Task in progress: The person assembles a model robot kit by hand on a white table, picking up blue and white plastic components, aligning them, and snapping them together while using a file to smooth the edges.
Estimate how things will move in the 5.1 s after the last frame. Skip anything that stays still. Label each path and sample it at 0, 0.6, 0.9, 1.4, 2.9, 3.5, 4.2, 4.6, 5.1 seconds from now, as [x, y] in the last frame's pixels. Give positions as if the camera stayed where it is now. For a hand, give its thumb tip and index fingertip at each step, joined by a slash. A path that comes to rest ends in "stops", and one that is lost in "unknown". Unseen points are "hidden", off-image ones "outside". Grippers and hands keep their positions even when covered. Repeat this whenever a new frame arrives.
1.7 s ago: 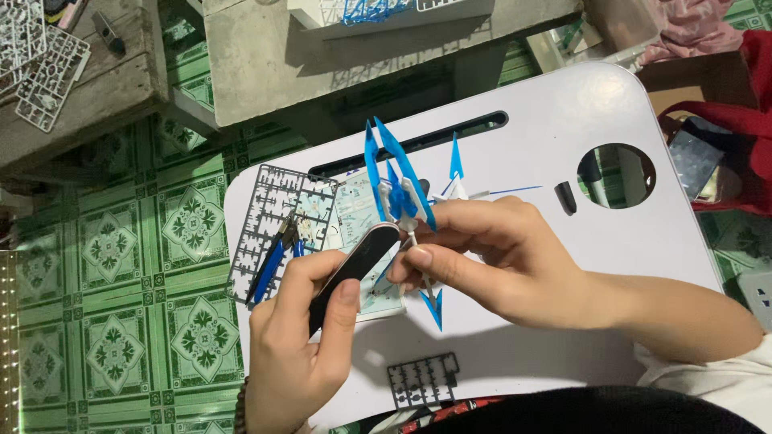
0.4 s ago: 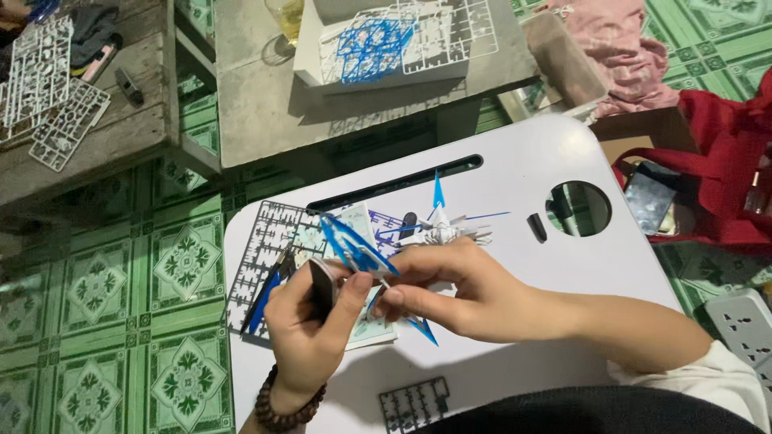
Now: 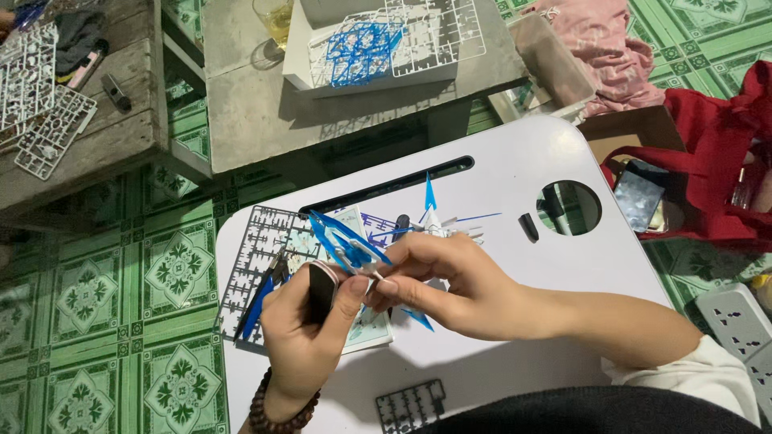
black sanding file: [320, 294] [311, 293] [300, 295] [306, 295] [312, 293] [338, 301] [346, 307] [353, 320] [356, 320]
blue and white pronged model part: [368, 268] [361, 268] [354, 271] [359, 273] [358, 273] [371, 276] [368, 286] [375, 296] [377, 299]
left hand: [359, 283]/[352, 298] [350, 280]/[327, 312] [342, 283]/[322, 312] [344, 283]/[323, 312] [348, 283]/[326, 312] [359, 296]/[354, 299] [362, 303]/[350, 310] [361, 320]/[356, 329] [355, 317]/[363, 318]
right hand: [388, 291]/[387, 283] [390, 271]/[385, 277] [393, 266]/[388, 276] [386, 278]/[381, 281] [379, 281]/[372, 282] [380, 291]/[382, 297] [375, 298]/[389, 303] [381, 295]/[393, 303] [388, 295]/[401, 305]

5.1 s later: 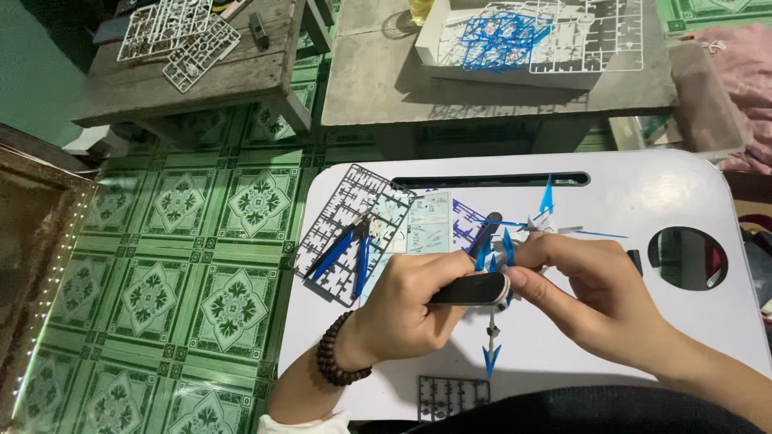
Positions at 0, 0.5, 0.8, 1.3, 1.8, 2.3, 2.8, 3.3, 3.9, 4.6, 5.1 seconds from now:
black sanding file: [464, 291] [463, 286] [455, 291] [449, 291] [449, 282] [447, 272] [451, 274] [453, 274] [452, 274] [388, 250] [431, 262]
blue and white pronged model part: [495, 277] [499, 269] [506, 267] [505, 275] [500, 271] [496, 270] [493, 267] [495, 264] [497, 262] [493, 261] [484, 267]
left hand: [464, 287]/[472, 291] [475, 283]/[469, 284] [472, 285]/[468, 284] [478, 285]/[477, 284] [483, 275]/[472, 283] [477, 268]/[466, 276] [474, 274]/[465, 277] [478, 272]/[467, 278] [477, 273]/[466, 278] [433, 243]/[447, 228] [477, 260]/[443, 278]
right hand: [510, 276]/[515, 292] [507, 280]/[511, 284] [511, 278]/[514, 284] [511, 279]/[517, 283] [510, 276]/[517, 280] [504, 271]/[506, 273] [502, 273]/[500, 271] [501, 272]/[500, 271] [501, 272]/[501, 272] [502, 272]/[497, 272] [495, 274]/[499, 279]

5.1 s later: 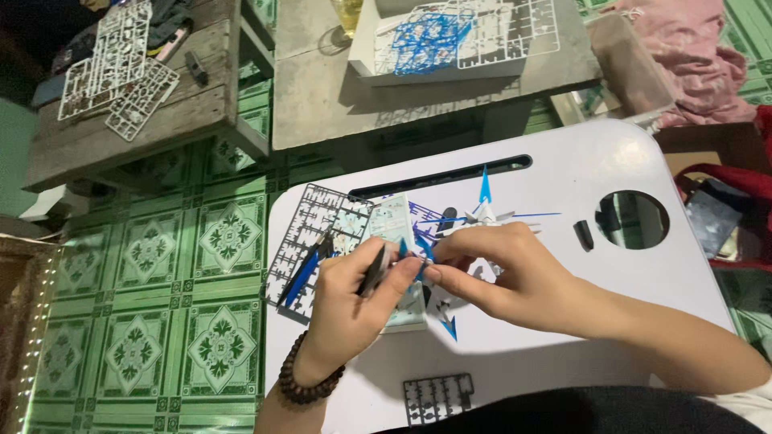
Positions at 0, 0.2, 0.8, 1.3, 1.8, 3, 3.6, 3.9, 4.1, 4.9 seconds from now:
black sanding file: [372, 274] [369, 271] [361, 269] [365, 271] [370, 284] [357, 271] [330, 264] [338, 266] stops
blue and white pronged model part: [422, 269] [421, 272] [418, 274] [419, 272] [425, 272] [416, 271] [421, 263] [421, 261] [418, 256] [413, 251]
left hand: [414, 263]/[387, 286] [408, 259]/[387, 285] [405, 260]/[380, 288] [407, 260]/[373, 290] [409, 268]/[395, 285] [400, 259]/[400, 280] [377, 254]/[385, 256] [388, 259]/[394, 260] [392, 255]/[393, 266] [388, 252]/[396, 268]
right hand: [431, 274]/[439, 278] [431, 274]/[436, 281] [434, 287]/[439, 296] [432, 285]/[442, 293] [445, 278]/[448, 285] [428, 298]/[436, 298] [439, 281]/[440, 291] [439, 282]/[438, 289] [438, 281]/[425, 249] [449, 277]/[413, 227]

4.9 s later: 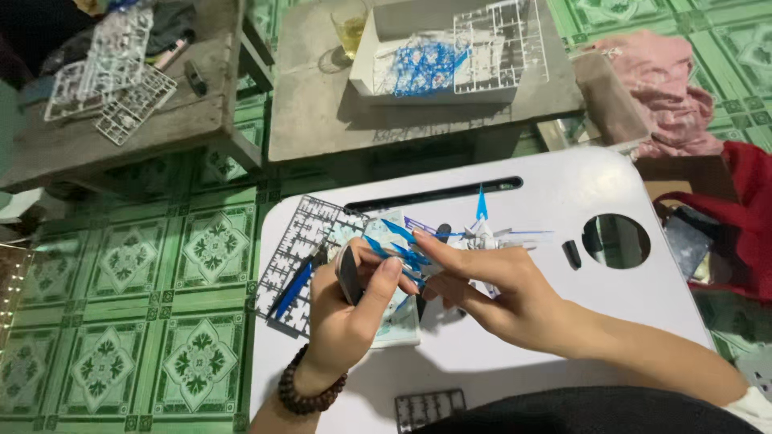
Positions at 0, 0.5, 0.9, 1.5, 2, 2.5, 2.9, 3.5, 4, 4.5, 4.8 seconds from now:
black sanding file: [349, 276] [353, 284] [346, 285] [348, 296] [336, 310] [332, 313] [321, 286] [307, 292] [345, 290] [354, 277] [377, 285]
blue and white pronged model part: [417, 262] [416, 266] [414, 263] [418, 270] [411, 300] [412, 303] [415, 285] [414, 276] [441, 291] [449, 286] [456, 291]
left hand: [394, 262]/[399, 279] [397, 266]/[392, 280] [393, 267]/[388, 279] [401, 276]/[401, 264] [406, 334]/[414, 274] [407, 323]/[412, 289] [380, 300]/[384, 254] [369, 278]/[367, 268] [402, 276]/[414, 272] [362, 295]/[370, 243] [403, 289]/[388, 257]
right hand: [450, 289]/[419, 238] [438, 292]/[418, 241] [437, 290]/[423, 243] [444, 293]/[426, 253] [440, 316]/[416, 272] [442, 317]/[419, 275] [443, 301]/[417, 260] [441, 300]/[420, 266] [438, 308]/[422, 293] [439, 297]/[420, 259] [442, 286]/[435, 256]

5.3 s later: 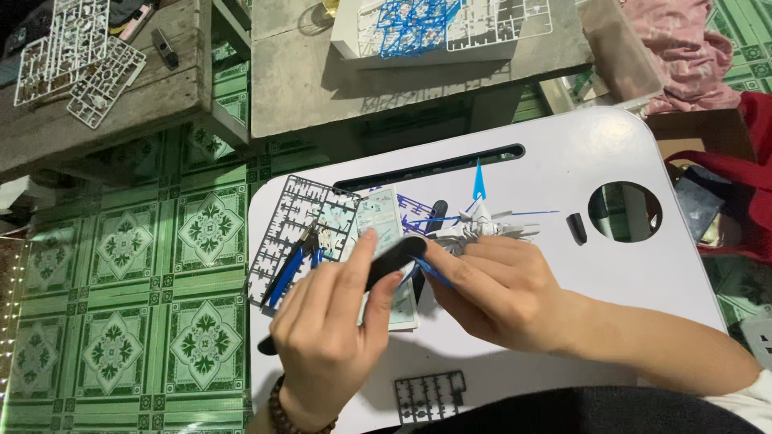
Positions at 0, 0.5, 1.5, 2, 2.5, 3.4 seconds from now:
black sanding file: [356, 286] [335, 277] [322, 267] [365, 268] [389, 273] [338, 273]
blue and white pronged model part: [437, 275] [438, 294] [426, 293] [433, 298] [440, 306] [429, 287]
left hand: [394, 275]/[371, 238] [400, 279]/[399, 265] [290, 277]/[366, 244] [361, 276]/[384, 243] [376, 278]/[396, 246] [387, 270]/[383, 277]
right hand: [432, 272]/[424, 246] [426, 295]/[401, 263] [427, 309]/[383, 287] [434, 299]/[386, 290] [434, 298]/[405, 303] [426, 301]/[399, 289]

